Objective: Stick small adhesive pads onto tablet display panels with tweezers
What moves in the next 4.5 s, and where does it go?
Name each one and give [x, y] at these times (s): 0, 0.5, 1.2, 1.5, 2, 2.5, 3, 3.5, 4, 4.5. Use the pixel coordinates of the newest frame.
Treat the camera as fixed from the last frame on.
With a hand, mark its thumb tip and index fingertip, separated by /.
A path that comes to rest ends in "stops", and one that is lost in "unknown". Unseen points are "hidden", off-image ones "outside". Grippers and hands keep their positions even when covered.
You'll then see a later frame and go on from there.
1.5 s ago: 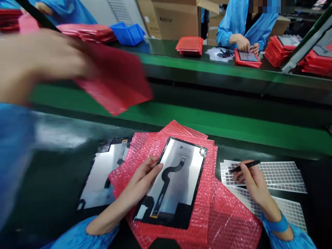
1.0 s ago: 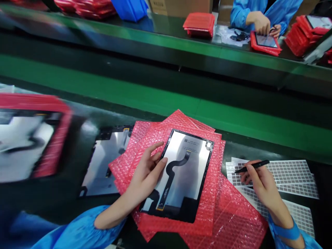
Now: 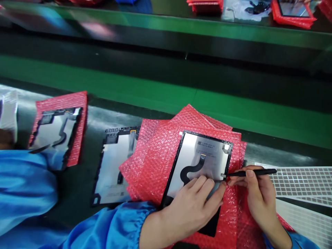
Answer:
black tweezers: [252, 173] [252, 172] [301, 199] [299, 192] [284, 211] [281, 214] [283, 211] [285, 206] [292, 200] [208, 153]
red bubble wrap sheet: [249, 225] [249, 225] [249, 225] [257, 243] outside outside outside outside outside hidden
left hand: [218, 200]/[224, 185] [220, 200]/[224, 180] [226, 205]/[235, 186] outside/[266, 219] outside/[251, 229] [250, 248]/[250, 234] [248, 247]/[251, 232] [249, 246]/[251, 234] outside/[260, 240] [202, 202]/[208, 186]
right hand: [249, 170]/[245, 170] [247, 171]/[243, 170] [297, 194]/[290, 192] [294, 187]/[285, 185] [274, 211]/[269, 205] [270, 213]/[264, 208] [274, 208]/[268, 207] [278, 205]/[272, 203] [283, 195]/[276, 194] [199, 149]/[202, 153]

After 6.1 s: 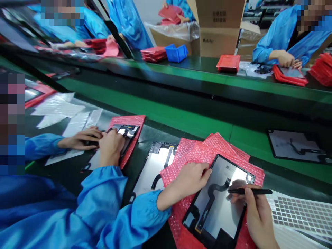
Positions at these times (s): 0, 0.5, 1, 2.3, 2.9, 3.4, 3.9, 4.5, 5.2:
black tweezers: [250, 192] [278, 199] [318, 202] hidden [296, 206] [294, 205] [298, 207] [274, 206] [274, 204]
tablet display panel: [219, 202] [221, 188] [212, 117] [133, 145] stops
tablet display panel: [297, 146] [297, 146] [297, 146] outside outside [224, 210] [224, 199] stops
red bubble wrap sheet: [220, 204] [226, 196] [215, 121] [150, 150] stops
red bubble wrap sheet: hidden hidden hidden outside outside [225, 227] [225, 223] [232, 210] [232, 210]
left hand: [209, 169]/[205, 177] [224, 162]/[219, 153] [225, 105]/[220, 102] [233, 210]/[227, 192] [251, 222]/[247, 201] [246, 182]/[257, 174] [260, 229]/[266, 204] [245, 239]/[250, 217] [247, 231]/[249, 206]
right hand: [247, 188]/[242, 188] [283, 197]/[272, 193] [326, 201]/[306, 194] unknown

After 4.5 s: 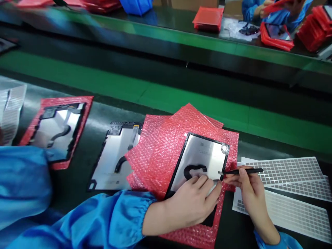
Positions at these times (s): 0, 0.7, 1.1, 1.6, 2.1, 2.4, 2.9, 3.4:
black tweezers: [243, 172] [243, 170] [259, 172] [263, 210] [260, 215] [259, 212] [252, 185] [206, 153]
tablet display panel: [198, 174] [199, 173] [198, 174] [197, 175] [197, 175] [197, 175] [199, 176] [192, 159]
left hand: [215, 202]/[220, 184] [217, 195]/[221, 175] [216, 195]/[220, 173] [227, 235]/[233, 208] [222, 244]/[233, 210] [221, 248]/[233, 212] [203, 225]/[207, 214] [137, 155]/[153, 144]
right hand: [241, 168]/[237, 169] [240, 167]/[237, 169] [257, 170]/[251, 168] [255, 210]/[250, 204] [250, 214]/[246, 209] [250, 210]/[246, 208] [248, 180]/[243, 182] [199, 149]/[198, 154]

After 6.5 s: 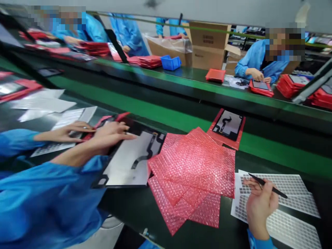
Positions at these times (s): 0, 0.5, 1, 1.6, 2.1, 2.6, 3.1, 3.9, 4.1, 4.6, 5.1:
black tweezers: [268, 185] [266, 185] [266, 186] [271, 187] [277, 186] [271, 179] [272, 183] [254, 186] [254, 185] [255, 183] [236, 174]
tablet display panel: hidden hidden [209, 165] [207, 167] [203, 167] [206, 155] [194, 176] [200, 175] [201, 174] [201, 174] [202, 179]
red bubble wrap sheet: [200, 165] [200, 165] [200, 165] [207, 168] [204, 168] [208, 156] [200, 184] [204, 179] stops
right hand: [268, 181]/[262, 180] [266, 180]/[260, 179] [269, 181]/[259, 179] [273, 181]/[263, 179] [281, 181]/[268, 179] [271, 173]/[263, 174] [272, 176]/[265, 176] [249, 184]/[247, 185] [248, 184]/[247, 185] [254, 180]/[251, 184] [232, 171]/[231, 174]

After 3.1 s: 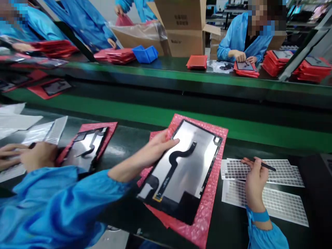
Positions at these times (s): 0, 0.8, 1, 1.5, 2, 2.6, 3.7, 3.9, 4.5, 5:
black tweezers: [259, 163] [243, 169] [243, 169] [243, 167] [224, 162] [224, 163] [251, 185] [249, 197] [247, 194] [223, 163]
tablet display panel: [182, 171] [189, 168] [190, 167] [190, 167] [192, 173] stops
red bubble wrap sheet: [187, 178] [192, 172] stops
left hand: [183, 140]/[184, 137] [223, 209]/[224, 183] [222, 209]/[223, 183] [224, 214]/[223, 183] [208, 189]/[208, 174] [208, 187]/[208, 172] [219, 208]/[218, 184] [223, 238]/[226, 204] [222, 244]/[226, 204] [201, 213]/[197, 191]
right hand: [259, 157]/[254, 158] [238, 169]/[237, 169] [237, 168]/[237, 169] [241, 164]/[240, 168] [219, 159]/[220, 162] [220, 161]/[220, 163] [244, 184]/[241, 184] [241, 198]/[237, 198] [238, 193]/[235, 197] [218, 161]/[217, 165]

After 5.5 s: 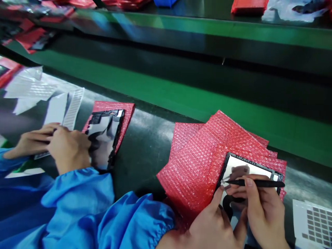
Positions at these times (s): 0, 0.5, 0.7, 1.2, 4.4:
black tweezers: [255, 183] [255, 182] [258, 181] [287, 209] outside
tablet display panel: [246, 194] [248, 192] [247, 192] [239, 213] hidden
red bubble wrap sheet: [248, 194] [248, 194] [248, 194] [246, 225] [292, 70]
left hand: [233, 222]/[238, 210] [236, 221]/[237, 212] [239, 221]/[235, 212] [219, 197]/[217, 205] unknown
right hand: [244, 180]/[240, 180] [242, 182]/[239, 180] [246, 178]/[242, 177] [284, 208]/[270, 200] outside

